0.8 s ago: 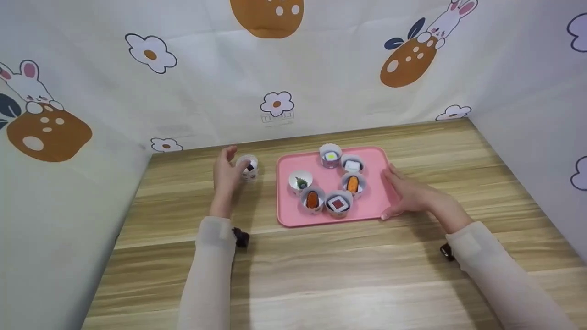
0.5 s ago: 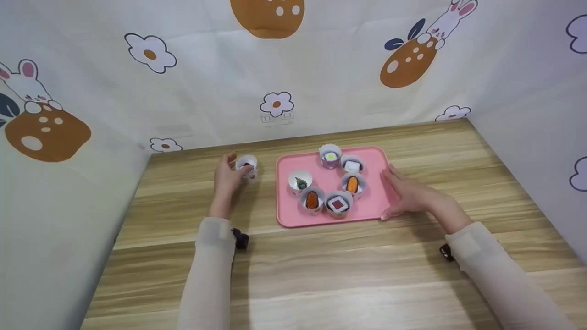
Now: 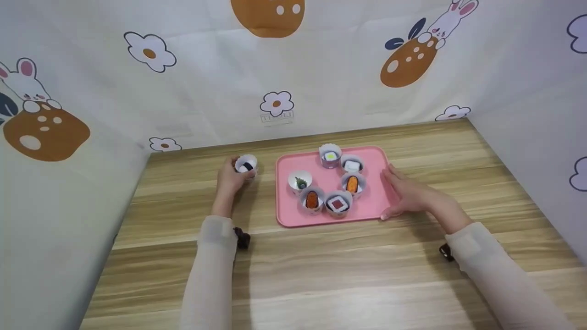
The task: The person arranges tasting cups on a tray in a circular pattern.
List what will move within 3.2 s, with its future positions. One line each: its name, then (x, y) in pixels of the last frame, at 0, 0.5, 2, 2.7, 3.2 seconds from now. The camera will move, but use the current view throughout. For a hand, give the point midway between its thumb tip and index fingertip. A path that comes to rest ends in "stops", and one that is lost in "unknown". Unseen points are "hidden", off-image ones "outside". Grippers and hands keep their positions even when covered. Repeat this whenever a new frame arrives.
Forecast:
white cup with black-and-white sushi: (246, 166) (247, 167) (262, 158) (292, 154) (302, 157)
left hand: (242, 166) (243, 167) (259, 161) (287, 158) (299, 161)

